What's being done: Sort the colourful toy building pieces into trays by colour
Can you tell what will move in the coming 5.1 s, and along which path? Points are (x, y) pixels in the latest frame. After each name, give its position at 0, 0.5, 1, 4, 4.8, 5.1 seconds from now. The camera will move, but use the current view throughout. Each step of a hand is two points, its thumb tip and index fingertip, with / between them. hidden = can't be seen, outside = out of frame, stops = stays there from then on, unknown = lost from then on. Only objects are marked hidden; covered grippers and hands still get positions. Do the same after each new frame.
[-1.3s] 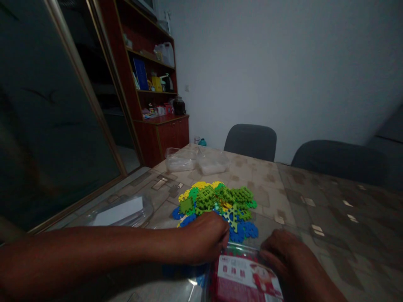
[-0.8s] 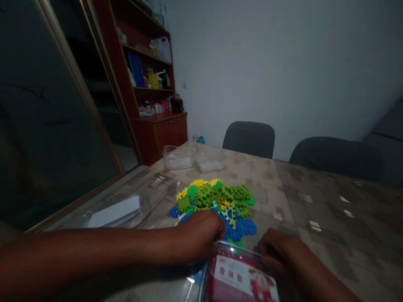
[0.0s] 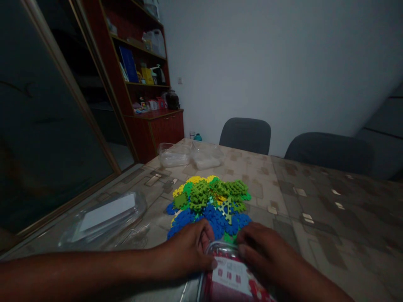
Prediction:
clear plastic lid with red and white label: (234, 275) (224, 278) (229, 275) outside (220, 292) (222, 291)
clear plastic tray: (233, 284) (223, 285) (227, 281) outside (216, 300) (217, 301)
left hand: (212, 270)/(211, 244) (220, 269)/(218, 247) (216, 265)/(211, 245) (200, 292)/(203, 270) (217, 283)/(208, 252) (206, 298)/(204, 257)
right hand: (243, 250)/(241, 254) (210, 240)/(214, 247) (233, 245)/(229, 248) outside/(249, 300) (220, 264)/(217, 264) (218, 264)/(214, 260)

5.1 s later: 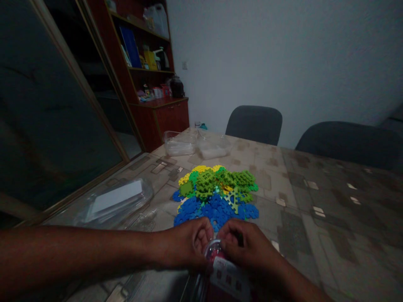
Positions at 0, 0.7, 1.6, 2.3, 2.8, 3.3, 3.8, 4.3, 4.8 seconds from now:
clear plastic lid with red and white label: (227, 275) (237, 277) (239, 286) (235, 286) (233, 289) (247, 280) (237, 274) (235, 271) (233, 273)
clear plastic tray: (222, 284) (234, 286) (236, 292) (233, 291) (233, 294) (246, 289) (233, 282) (230, 282) (229, 283)
bunch of red toy building pieces: hidden (231, 292) hidden hidden hidden (242, 293) (233, 290) (229, 289) (227, 291)
left hand: (212, 280)/(210, 243) (216, 270)/(213, 245) (234, 279)/(235, 262) outside/(245, 274) (249, 294)/(245, 267) (223, 266)/(223, 243) (226, 258)/(217, 242) (218, 249)/(213, 245) (216, 252)/(212, 244)
right hand: (224, 250)/(219, 246) (255, 262)/(259, 266) (272, 296)/(272, 286) (269, 292)/(272, 283) (271, 285)/(283, 285) (266, 262)/(277, 271) (237, 249)/(240, 252) (237, 247)/(238, 251) (236, 249)/(232, 250)

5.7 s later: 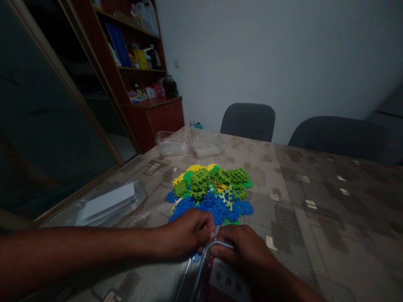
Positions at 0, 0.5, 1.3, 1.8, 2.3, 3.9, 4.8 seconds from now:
clear plastic lid with red and white label: (227, 275) (222, 283) (227, 269) (225, 271) (228, 265) (216, 267) (107, 202)
clear plastic tray: (223, 283) (219, 286) (226, 277) (222, 279) (224, 272) (229, 266) hidden
bunch of red toy building pieces: hidden hidden hidden hidden (219, 272) (227, 265) hidden
left hand: (222, 238)/(210, 241) (210, 255)/(202, 258) (222, 290)/(224, 219) (223, 259)/(233, 222) (223, 243)/(218, 235) (217, 228)/(218, 230) (94, 192)/(101, 189)
right hand: (212, 252)/(215, 256) (207, 254)/(208, 257) (211, 231)/(218, 239) (218, 231)/(222, 240) (221, 218)/(224, 228) (242, 244)/(226, 249) unknown

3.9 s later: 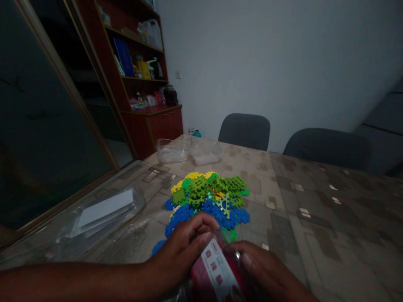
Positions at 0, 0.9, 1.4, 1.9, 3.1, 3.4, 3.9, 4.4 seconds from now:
clear plastic lid with red and white label: (214, 268) (111, 208) stops
clear plastic tray: (225, 275) hidden hidden (232, 241) (221, 178) (223, 178) (261, 181) (273, 194)
bunch of red toy building pieces: (224, 275) hidden hidden (230, 242) (218, 181) (204, 218) stops
left hand: (214, 235)/(216, 238) (93, 199)/(100, 196) unknown

